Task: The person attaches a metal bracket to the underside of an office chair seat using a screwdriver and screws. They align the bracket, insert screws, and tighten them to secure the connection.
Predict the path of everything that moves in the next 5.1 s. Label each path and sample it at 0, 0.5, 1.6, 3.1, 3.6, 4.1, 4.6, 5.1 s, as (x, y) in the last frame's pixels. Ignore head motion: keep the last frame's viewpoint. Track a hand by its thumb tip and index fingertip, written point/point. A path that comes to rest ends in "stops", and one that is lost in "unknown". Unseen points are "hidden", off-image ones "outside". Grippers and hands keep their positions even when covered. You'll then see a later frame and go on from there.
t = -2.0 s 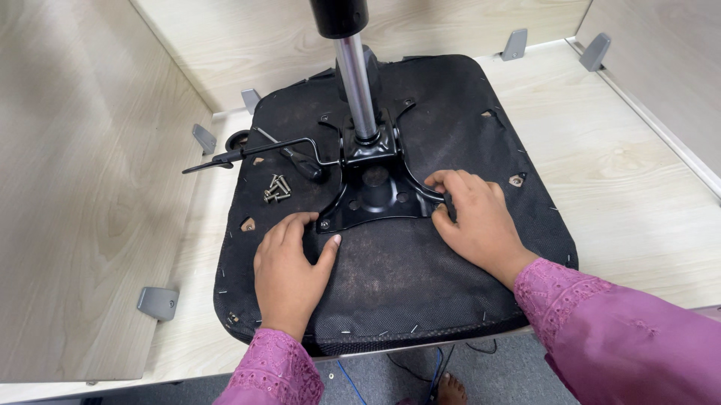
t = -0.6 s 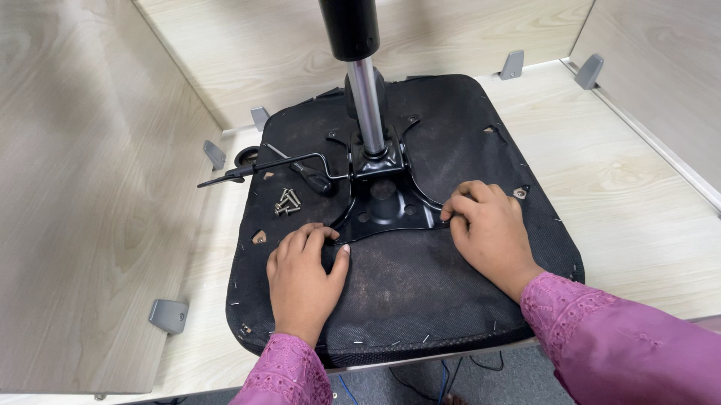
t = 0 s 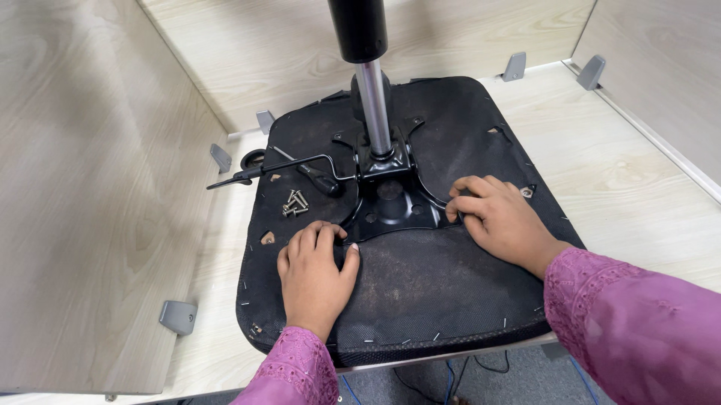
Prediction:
right hand: (465, 216)/(456, 220) (449, 229)/(456, 222) (458, 211)/(464, 211) (461, 209)/(460, 210) (459, 208)/(461, 209) (456, 215)/(461, 211) (453, 231)/(461, 223) (453, 233)/(459, 220)

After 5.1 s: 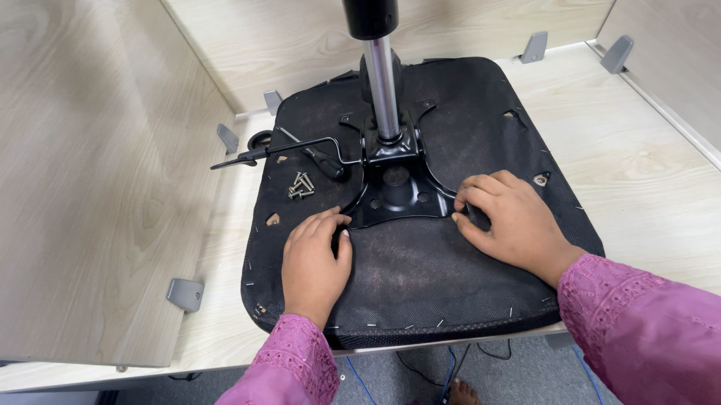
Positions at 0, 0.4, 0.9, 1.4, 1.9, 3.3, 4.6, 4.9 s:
left hand: (343, 233)/(344, 223) (345, 234)/(349, 216) (345, 233)/(341, 208) (346, 233)/(341, 205) (341, 233)/(329, 200) (335, 232)/(336, 202) (353, 227)/(352, 180) (360, 225)/(342, 183)
right hand: (457, 220)/(463, 207) (456, 214)/(465, 194) (465, 200)/(464, 192) (465, 199)/(466, 196) (468, 200)/(466, 196) (468, 193)/(459, 177) (443, 219)/(437, 170) (440, 225)/(429, 177)

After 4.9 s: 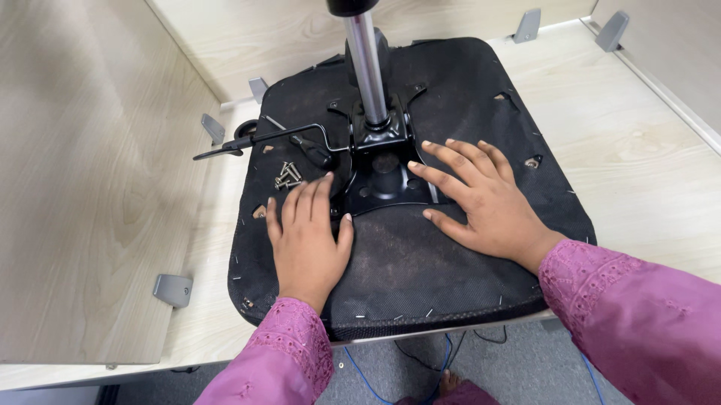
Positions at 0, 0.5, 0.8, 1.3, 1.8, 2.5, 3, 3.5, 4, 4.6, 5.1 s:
black-handled screwdriver: (303, 143) (303, 143) (303, 143) (303, 143) (303, 140) (312, 154) (362, 176) (401, 136) (403, 133) (401, 131) (397, 128)
silver screw: hidden hidden hidden hidden hidden hidden hidden hidden (281, 189) (325, 207) (328, 208)
left hand: (347, 217)/(327, 175) (327, 215)/(331, 187) (323, 204)/(323, 195) (324, 202)/(323, 194) (325, 181)/(328, 150) (326, 177)/(331, 156) (381, 195)/(381, 165) (300, 194)/(271, 167) (288, 197)/(281, 194) (322, 206)/(320, 194) (325, 200)/(317, 191)
right hand: (428, 214)/(416, 166) (430, 206)/(420, 180) (427, 203)/(419, 184) (428, 201)/(418, 184) (405, 207)/(394, 162) (410, 210)/(400, 174) (391, 218)/(380, 157) (408, 134)/(422, 108) (421, 105)/(428, 102) (426, 97)/(430, 100) (417, 98)/(426, 94)

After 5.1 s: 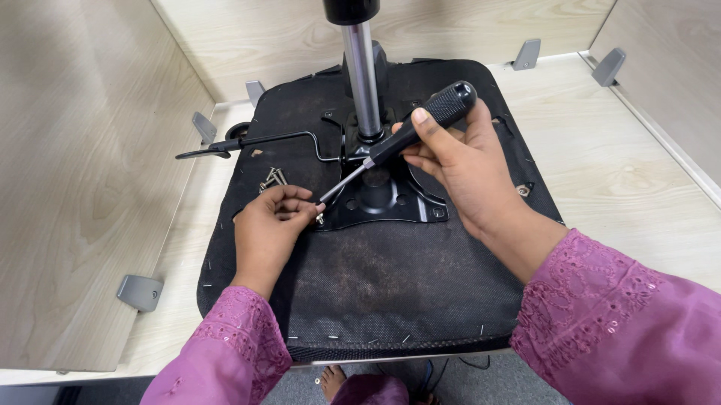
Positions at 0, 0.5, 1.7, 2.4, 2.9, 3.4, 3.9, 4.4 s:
black-handled screwdriver: (397, 142) (352, 128) (286, 141) (272, 169) stops
left hand: (317, 208)/(309, 199) (323, 225)/(318, 206) (328, 222)/(322, 209) (317, 194)/(324, 198) stops
right hand: (420, 113)/(430, 109) (347, 120)/(361, 56) (274, 104)/(254, 63) (393, 168)/(405, 131) (413, 178)/(413, 163) (414, 174)/(411, 160) (415, 179)/(411, 163) (416, 180)/(411, 164)

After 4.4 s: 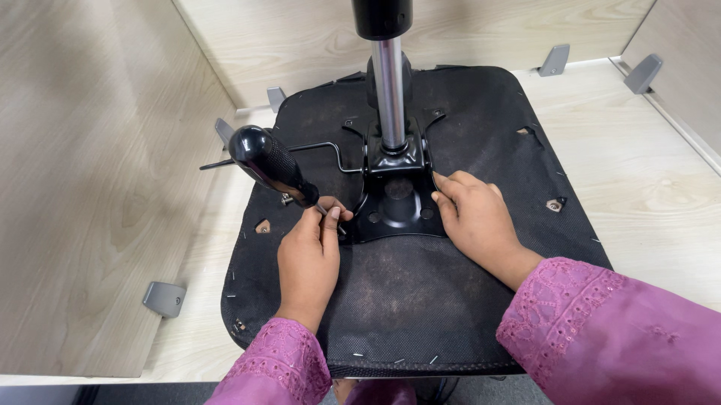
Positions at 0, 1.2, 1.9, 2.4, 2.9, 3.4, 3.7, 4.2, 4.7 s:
black-handled screwdriver: (291, 182) (287, 185) (288, 187) (292, 188) (299, 188) (302, 188) (302, 188) (307, 186) (300, 187)
right hand: (436, 195)/(431, 177) (462, 241)/(462, 229) (462, 241)/(460, 225) (469, 240)/(466, 228) (423, 184)/(438, 170) (426, 181)/(437, 187) (426, 180)/(438, 187) (428, 180)/(436, 174) (459, 226)/(456, 218)

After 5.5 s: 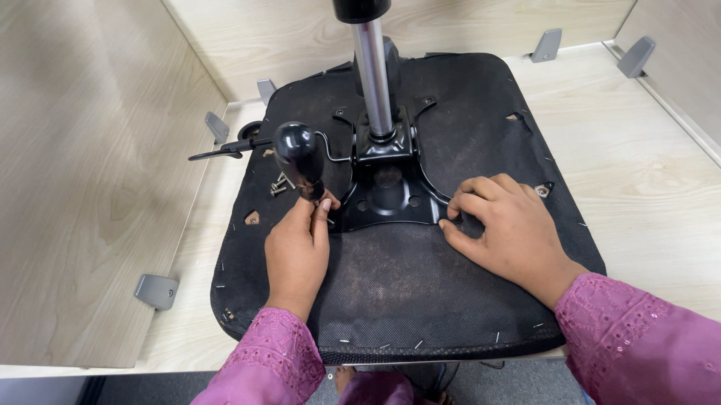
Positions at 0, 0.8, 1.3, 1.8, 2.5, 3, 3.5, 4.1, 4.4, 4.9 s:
black metal chair bracket with gas cylinder: (384, 158) (360, 186) stops
black-handled screwdriver: (308, 177) (387, 132) (384, 126) (387, 129) (343, 137) (336, 136) (335, 138) (323, 132) (319, 132) (315, 127)
left hand: (326, 202)/(330, 205) (352, 223)/(325, 196) (334, 223)/(335, 203) (326, 220)/(321, 207) (332, 223)/(319, 216) (335, 223)/(322, 215) (339, 220)/(324, 217) (339, 219)/(323, 213) (335, 215)/(324, 210) (328, 210)/(325, 202)
right hand: (447, 228)/(458, 218) (373, 139)/(404, 89) (374, 133)/(410, 47) (373, 137)/(405, 62) (323, 156)/(348, 27) (312, 153)/(325, 31) (310, 157)/(323, 34) (316, 105)/(304, 23) (304, 94)/(309, 40) (361, 123)/(410, 61)

